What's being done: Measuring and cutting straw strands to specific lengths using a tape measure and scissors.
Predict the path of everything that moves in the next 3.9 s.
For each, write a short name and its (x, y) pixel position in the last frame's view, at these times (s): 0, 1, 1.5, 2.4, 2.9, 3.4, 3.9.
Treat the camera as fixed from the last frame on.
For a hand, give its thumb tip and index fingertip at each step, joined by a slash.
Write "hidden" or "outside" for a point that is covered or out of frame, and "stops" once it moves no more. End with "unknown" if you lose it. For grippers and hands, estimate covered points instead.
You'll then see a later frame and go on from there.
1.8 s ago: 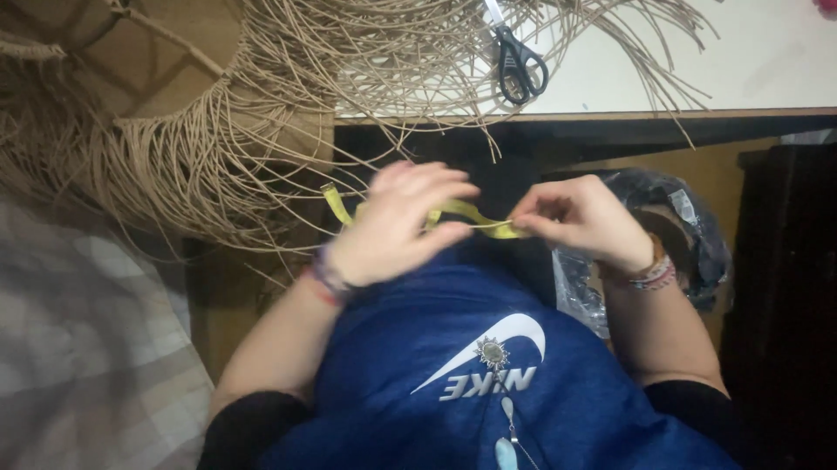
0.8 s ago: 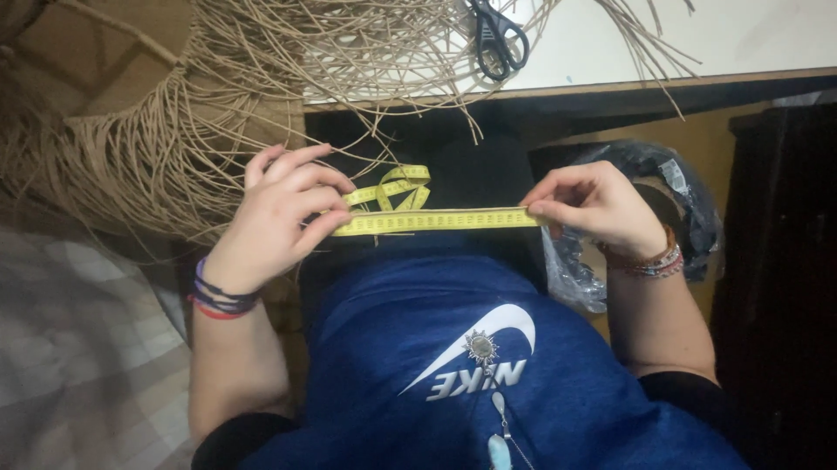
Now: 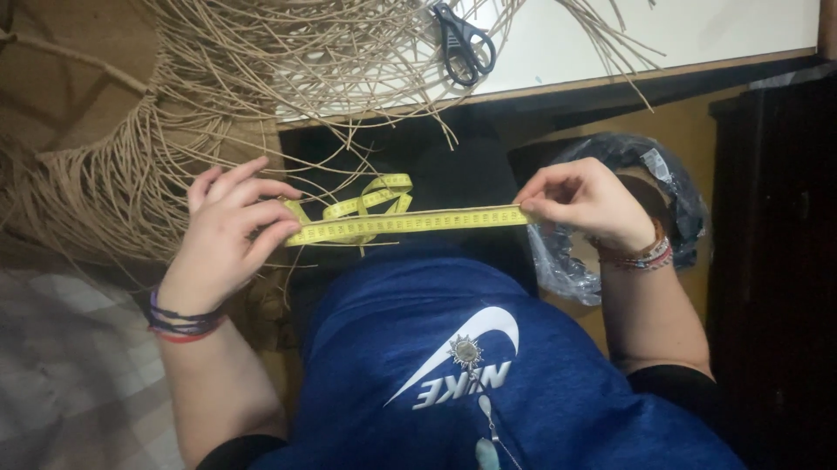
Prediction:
yellow tape measure: (390, 221) (392, 218) (377, 219) (359, 252) stops
black-handled scissors: (454, 29) (454, 29) (454, 29) (454, 29) (472, 47) (460, 231) (429, 209)
small bunch of tan straw strands: (412, 213) (410, 210) (414, 228) (420, 189) (413, 170) (405, 154) (426, 174)
left hand: (300, 225)/(292, 232) (281, 223)/(283, 231) (363, 208)/(363, 196) (403, 197)/(399, 197) (391, 177)/(395, 184) (387, 165)/(390, 174) (403, 186)/(405, 189)
right hand: (521, 211)/(514, 205) (529, 203)/(522, 206) (473, 221)/(466, 217) (474, 108)/(466, 94) (471, 62)/(496, 62) (477, 291)/(461, 251) (416, 261)/(421, 219)

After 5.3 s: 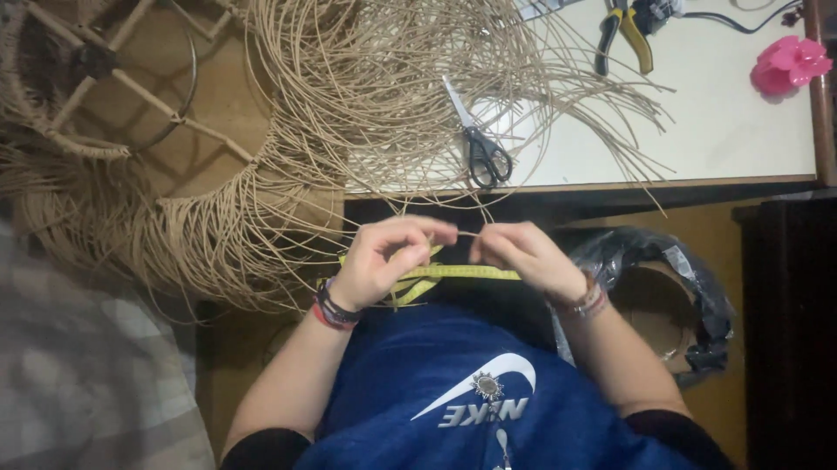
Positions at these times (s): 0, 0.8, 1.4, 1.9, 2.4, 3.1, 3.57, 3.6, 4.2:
small bunch of tan straw strands: (467, 234) (469, 244) (440, 248) (478, 259) (512, 249) (492, 263) (451, 232) (456, 246) (475, 264)
left hand: (433, 247)/(431, 266) (471, 228)/(476, 227) (333, 175)/(238, 147) (434, 262)/(427, 269) (528, 306)/(517, 240) (503, 300)/(496, 222) (372, 247)/(370, 244) (378, 249)/(379, 241) (427, 273)/(424, 278)
right hand: (484, 234)/(475, 262) (472, 260)/(455, 281) (536, 260)/(531, 266) (549, 262)/(546, 268) (506, 278)/(503, 271) (495, 269)/(506, 273) (553, 251)/(555, 256) (545, 252)/(549, 259) (518, 258)/(523, 266)

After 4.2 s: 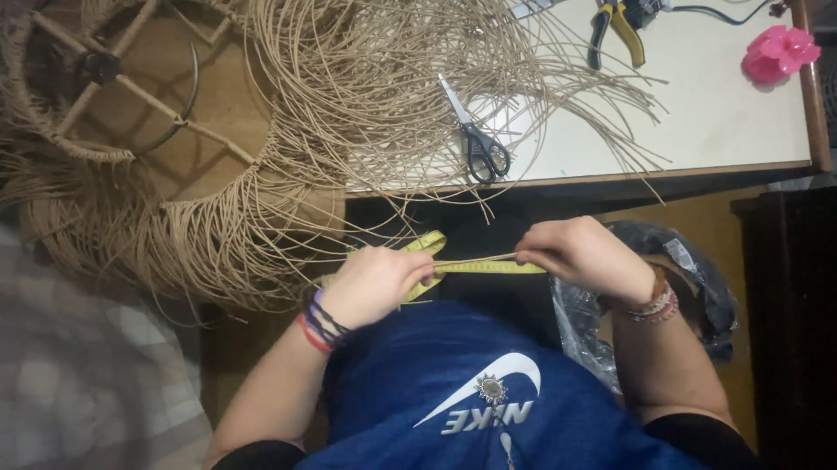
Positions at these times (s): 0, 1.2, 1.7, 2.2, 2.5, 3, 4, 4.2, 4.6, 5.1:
black-handled scissors: (473, 134) (506, 258) (487, 258) (482, 254) (471, 213) (448, 116) (457, 140) stops
small bunch of tan straw strands: (475, 260) (431, 206) (464, 240) (465, 243) (448, 215) (437, 202) (446, 203) (440, 206) (465, 266) (535, 283)
left hand: (428, 270)/(425, 275) (408, 216)/(414, 225) (450, 244)/(445, 254) (449, 252)/(456, 271) (438, 227)/(449, 231) (426, 217)/(441, 219) (439, 213)/(450, 219) (430, 213)/(443, 219) (434, 225)/(447, 238) (520, 273)/(528, 287)
right hand: (517, 252)/(522, 260) (528, 305)/(506, 280) (480, 308)/(468, 268) (484, 301)/(480, 287) (468, 242)/(481, 250) (460, 148)/(466, 134) (507, 157)/(521, 135) (503, 159)/(501, 163) (496, 284)/(494, 298) (542, 291)/(511, 251)

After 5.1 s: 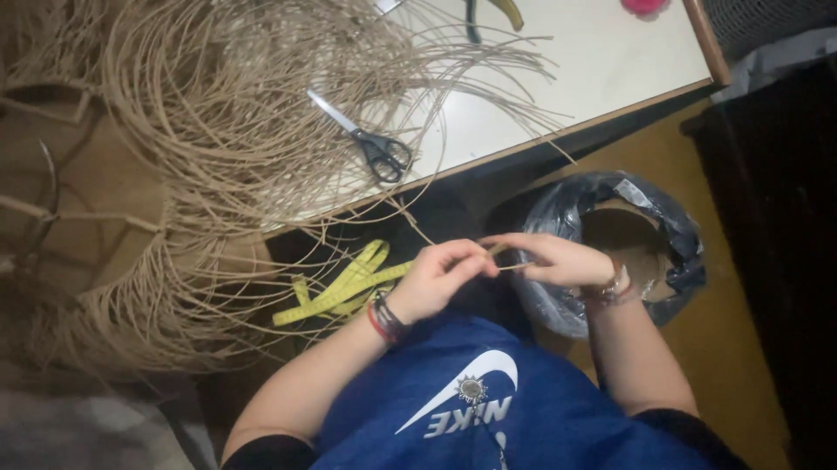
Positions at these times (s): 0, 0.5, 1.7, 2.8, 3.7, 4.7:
small bunch of tan straw strands: (504, 265) (467, 237) (430, 198) (448, 249) (422, 230) (434, 252)
left hand: (485, 257)/(495, 269) (495, 276)/(501, 289) (428, 202)/(443, 203) (381, 271)/(397, 261) (302, 254)/(305, 266) (367, 293)/(362, 265)
right hand: (514, 272)/(481, 239) (485, 245)/(493, 254) (436, 228)/(420, 220) (514, 244)/(511, 246) (534, 217)/(544, 224) (490, 234)/(487, 237)

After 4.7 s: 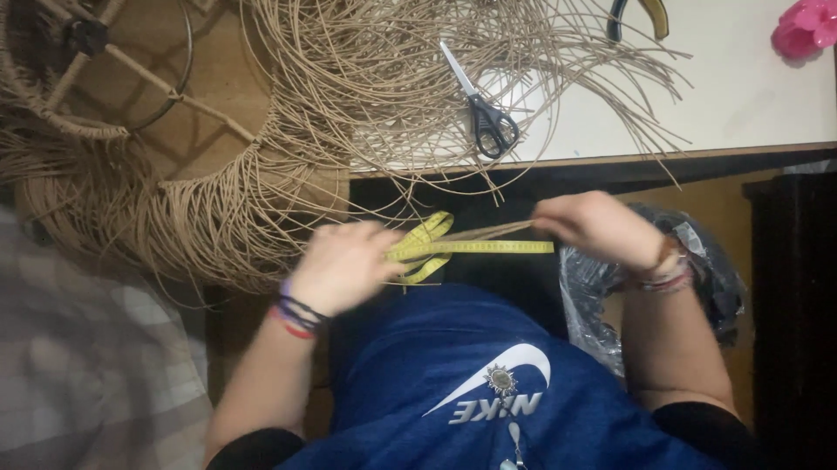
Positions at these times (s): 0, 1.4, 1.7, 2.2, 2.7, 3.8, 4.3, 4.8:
black-handled scissors: (481, 108) (485, 109) (511, 132) (497, 238) (488, 241) (473, 105) stops
small bunch of tan straw strands: (477, 234) (423, 189) (424, 187) (448, 197) (470, 233) (456, 199) (461, 179) (421, 208)
left hand: (406, 267)/(401, 237) (410, 201)/(421, 220) (407, 196)/(420, 212) (436, 205)/(444, 223) (466, 242)/(477, 263) (443, 176)/(461, 171) (464, 183)/(482, 186) (270, 157)/(286, 152)
right hand: (537, 223)/(533, 226) (496, 143)/(509, 118) (518, 171)/(522, 123) (502, 285)/(492, 261) (493, 291)/(481, 271) (476, 212)/(462, 212) (459, 221)/(450, 201) (540, 235)/(534, 254)

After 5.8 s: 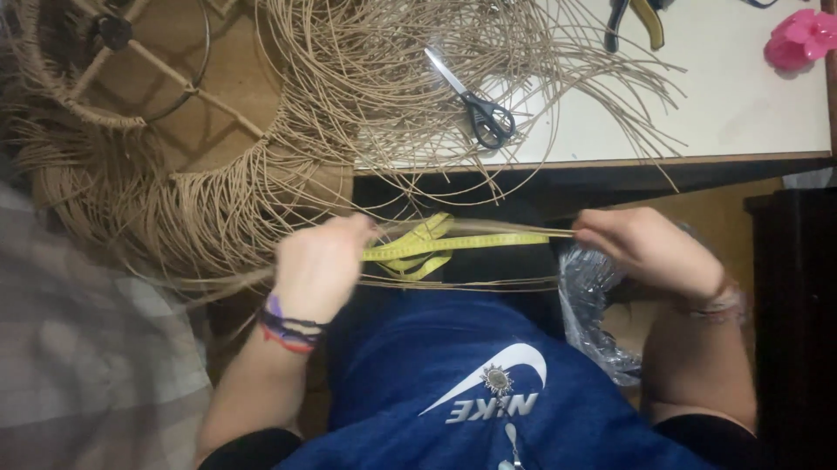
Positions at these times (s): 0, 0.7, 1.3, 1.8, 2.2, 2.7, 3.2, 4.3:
black-handled scissors: (475, 106) (475, 106) (475, 106) (475, 106) (475, 106) (478, 108) (501, 224) (486, 219)
small bunch of tan straw strands: (471, 227) (469, 224) (473, 225) (458, 221) (481, 215) (448, 190) (445, 181) (472, 201)
left hand: (372, 234)/(360, 241) (344, 234)/(340, 245) (403, 231)/(406, 240) (343, 235)/(345, 238) (478, 229)/(478, 226) (434, 203)/(440, 215) (427, 196)/(440, 205) (454, 221)/(455, 248)
right hand: (580, 239)/(596, 245) (597, 234)/(614, 243) (551, 226)/(555, 236) (573, 229)/(578, 228) (486, 219)/(487, 216) (493, 139)/(495, 109) (503, 270)/(497, 251) (490, 262)/(487, 257)

